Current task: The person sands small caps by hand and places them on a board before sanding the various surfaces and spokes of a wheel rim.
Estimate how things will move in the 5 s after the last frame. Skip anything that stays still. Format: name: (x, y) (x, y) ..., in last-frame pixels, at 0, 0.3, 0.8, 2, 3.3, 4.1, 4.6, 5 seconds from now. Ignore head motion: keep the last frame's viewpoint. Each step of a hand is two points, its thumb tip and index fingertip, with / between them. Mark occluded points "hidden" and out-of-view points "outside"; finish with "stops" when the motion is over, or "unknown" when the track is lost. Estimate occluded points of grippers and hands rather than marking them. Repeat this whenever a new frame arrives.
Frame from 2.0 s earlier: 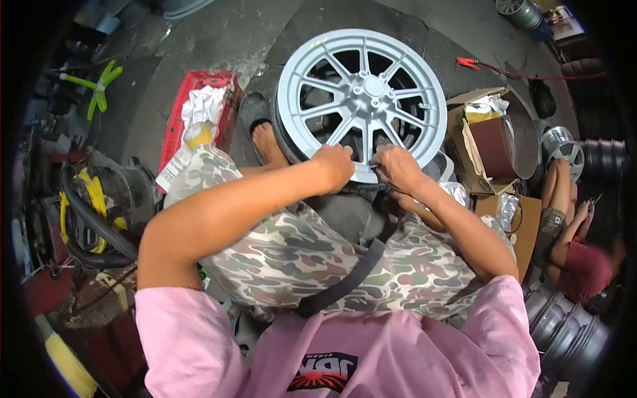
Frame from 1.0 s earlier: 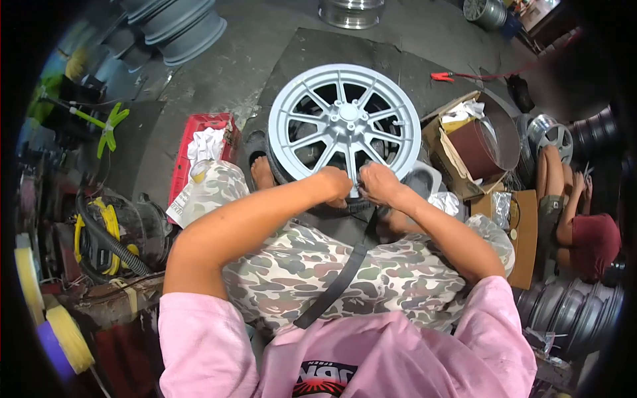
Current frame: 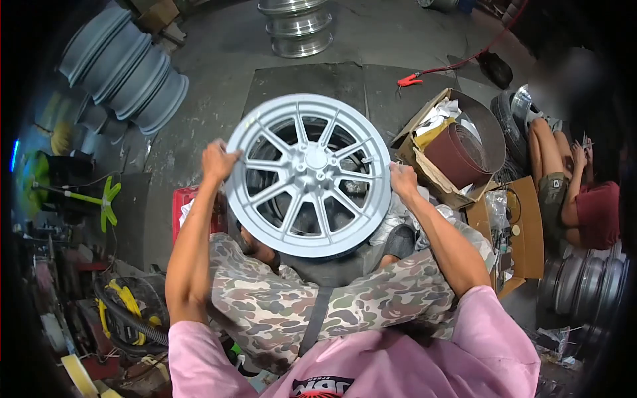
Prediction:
grey spoked wheel rim: (309, 174) (294, 171) (295, 175) (309, 183) (261, 279) (362, 176) (377, 168) (373, 169)
tan sandpaper piece: (394, 166) (379, 166) (371, 157) (359, 132) (453, 154) (410, 259) (411, 257) hidden
crumpled white rag: (438, 221) (438, 221) (438, 221) (438, 221) (438, 221) (438, 221) (440, 226) (424, 265)
left hand: (239, 153)/(227, 155) (253, 137)/(238, 136) (267, 113)/(247, 115) (291, 113)/(312, 127) (291, 388)/(302, 390) (369, 211)/(363, 206) (375, 212)/(374, 213) (372, 216)/(372, 217)
right hand: (390, 163)/(391, 171) (379, 159)/(380, 163) (375, 152)/(372, 158) (354, 128)/(350, 131) (466, 153)/(446, 154) (414, 265)/(415, 267) (437, 236)/(444, 224) (422, 281)/(432, 271)

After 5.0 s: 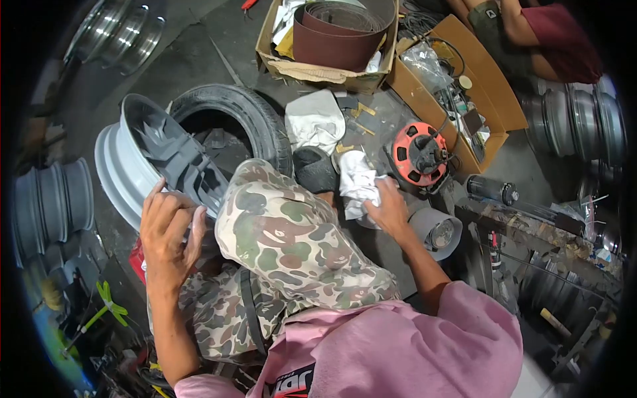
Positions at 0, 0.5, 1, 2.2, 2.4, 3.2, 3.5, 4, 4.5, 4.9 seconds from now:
grey spoked wheel rim: (159, 167) (162, 168) (155, 170) (151, 174) (151, 168) (159, 179) (159, 181) (159, 187) (152, 186) (152, 186)
crumpled white rag: (358, 182) (339, 200) stops
off-white cloth: (315, 120) (314, 119) (324, 128) (330, 147) (330, 147) (330, 147) (330, 147) (330, 147) hidden hidden
folded tan and grey sandpaper: hidden hidden hidden (343, 104) (339, 102) (380, 115) (370, 149) (352, 151) (256, 293) (126, 332)
left hand: (198, 210)/(192, 216) (199, 218)/(197, 219) (200, 219)/(196, 221) (205, 230)/(198, 227) (194, 229)/(189, 226) (183, 248)/(180, 250) (182, 255)/(179, 257) (169, 261)/(169, 267) (191, 336)/(198, 275) (104, 340)/(113, 318)
right hand: (369, 199)/(375, 182) (322, 136)/(338, 131) (346, 144)/(357, 144) (336, 122)/(343, 117) (332, 110)/(341, 103) (382, 119)/(383, 120) (357, 153)/(362, 148) (357, 145)/(358, 145) (314, 255)/(307, 236) (128, 347)/(118, 293)

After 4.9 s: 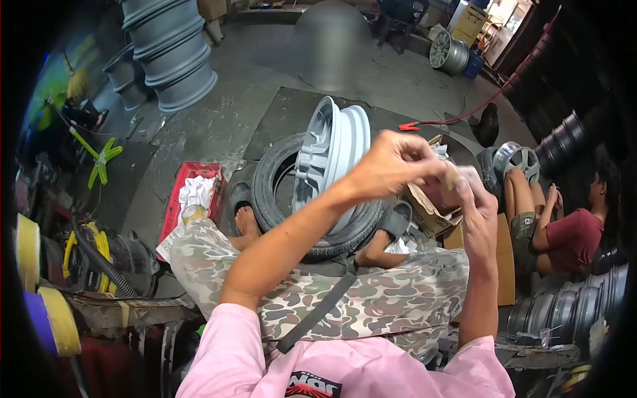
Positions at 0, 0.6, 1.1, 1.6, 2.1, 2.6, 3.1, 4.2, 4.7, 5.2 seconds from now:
folded tan and grey sandpaper: (448, 176) (334, 91) (330, 92) (350, 186) (340, 104) (355, 129) (360, 109) (345, 102) stops
left hand: (440, 163)/(438, 168) (331, 132)/(334, 139) (313, 127)/(343, 137) (311, 124)/(342, 140) (330, 131)/(340, 143) (332, 132)/(341, 143) (335, 133)/(343, 145) stops
right hand: (457, 178)/(444, 170) (330, 91)/(336, 103) (329, 95)/(333, 102) (351, 197)/(352, 181) (338, 107)/(337, 111) (364, 141)/(360, 128) (362, 123)/(359, 116) (338, 105)/(346, 110) stops

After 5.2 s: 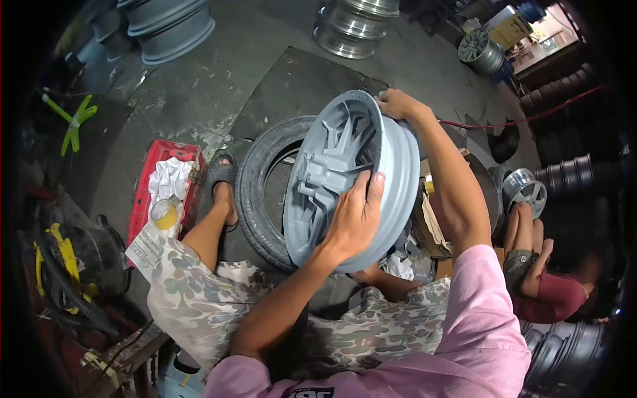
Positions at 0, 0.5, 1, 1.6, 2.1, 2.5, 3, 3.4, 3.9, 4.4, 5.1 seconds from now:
grey spoked wheel rim: (351, 182) (355, 195) (354, 205) (346, 192) (345, 190) (351, 185) stops
folded tan and grey sandpaper: (381, 97) (368, 279) (464, 162) (334, 263) (385, 129) (377, 205) (369, 152) (353, 87) (315, 291) (375, 266) (427, 192)
left hand: (379, 177)/(379, 184) (387, 179)/(381, 178) (356, 109)/(386, 130) (343, 95)/(368, 114) (355, 166)/(358, 158) (356, 151)/(363, 143) (345, 152)/(356, 148) (339, 148)/(351, 146) (342, 149)/(350, 139) (347, 157)/(352, 148) (343, 113)/(361, 127)
right hand: (375, 106)/(381, 108) (379, 284)/(384, 266) (461, 187)/(459, 165) (338, 275)/(336, 258) (381, 135)/(386, 126) (385, 210)/(377, 193) (362, 163)/(363, 150) (352, 91)/(356, 99) (328, 300)/(325, 288) (353, 263)/(352, 272) (415, 197)/(412, 195)

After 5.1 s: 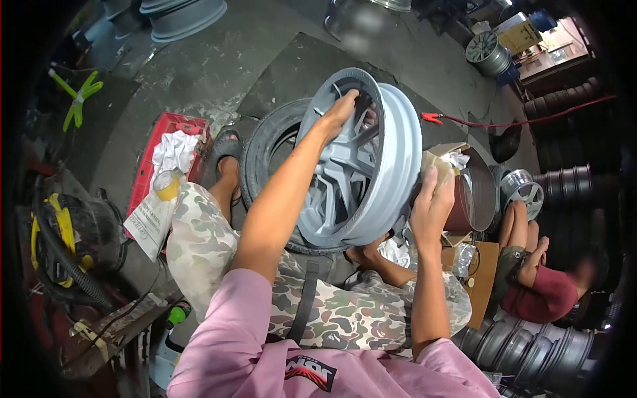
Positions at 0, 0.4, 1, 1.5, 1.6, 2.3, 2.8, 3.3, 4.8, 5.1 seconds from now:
grey spoked wheel rim: (358, 159) (356, 161) (352, 160) (351, 159) (351, 159) (353, 163) (357, 157) (358, 165) (363, 173) (357, 165)
folded tan and grey sandpaper: (434, 167) (392, 83) (405, 109) (404, 132) (390, 86) (432, 215) (381, 79) (364, 250) (429, 185) (398, 176)
left hand: (356, 93)/(372, 108) (362, 106)/(364, 111) (343, 131)/(342, 123) (324, 112)/(335, 116) (314, 108)/(326, 111) (395, 122)/(374, 113) (392, 123)/(374, 113) (393, 121)/(370, 120) (360, 74)/(390, 100) (347, 73)/(381, 94)
right hand: (423, 171)/(420, 169) (387, 91)/(385, 85) (399, 121)/(400, 118) (394, 143)/(393, 137) (388, 94)/(388, 96) (411, 232)/(415, 212) (374, 83)/(379, 85) (376, 258)/(377, 242) (436, 186)/(423, 197) (398, 196)/(401, 173)

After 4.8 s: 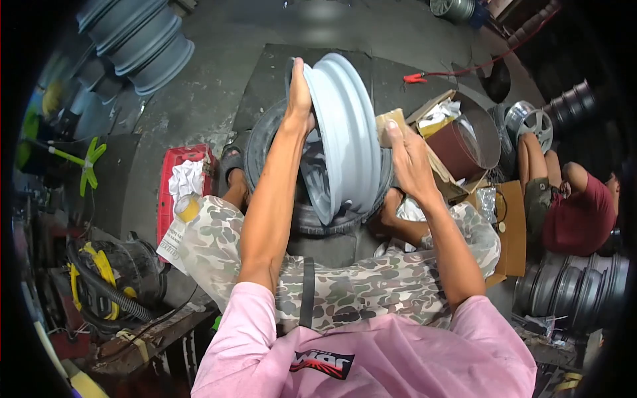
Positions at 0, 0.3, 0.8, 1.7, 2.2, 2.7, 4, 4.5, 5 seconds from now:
grey spoked wheel rim: (336, 139) (333, 136) (334, 136) (336, 140) (333, 137) (337, 141) (365, 158) (399, 161) (346, 144)
folded tan and grey sandpaper: (390, 125) (361, 128) (321, 57) (351, 93) (328, 105) (334, 219) (483, 228) (432, 206) (424, 191)
left hand: (298, 59)/(337, 70) (293, 63)/(333, 69) (295, 69)/(328, 69) (300, 66)/(334, 70) (300, 69)/(332, 71) (298, 65)/(330, 72) (384, 142)/(391, 102) (376, 186)/(401, 164) (324, 118)/(312, 119)
right hand: (395, 123)/(392, 139) (369, 146)/(361, 124) (319, 71)/(321, 71) (351, 112)/(348, 101) (326, 124)/(323, 108) (338, 232)/(332, 213) (481, 234)/(479, 236) (422, 211)/(429, 205) (410, 200)/(422, 194)

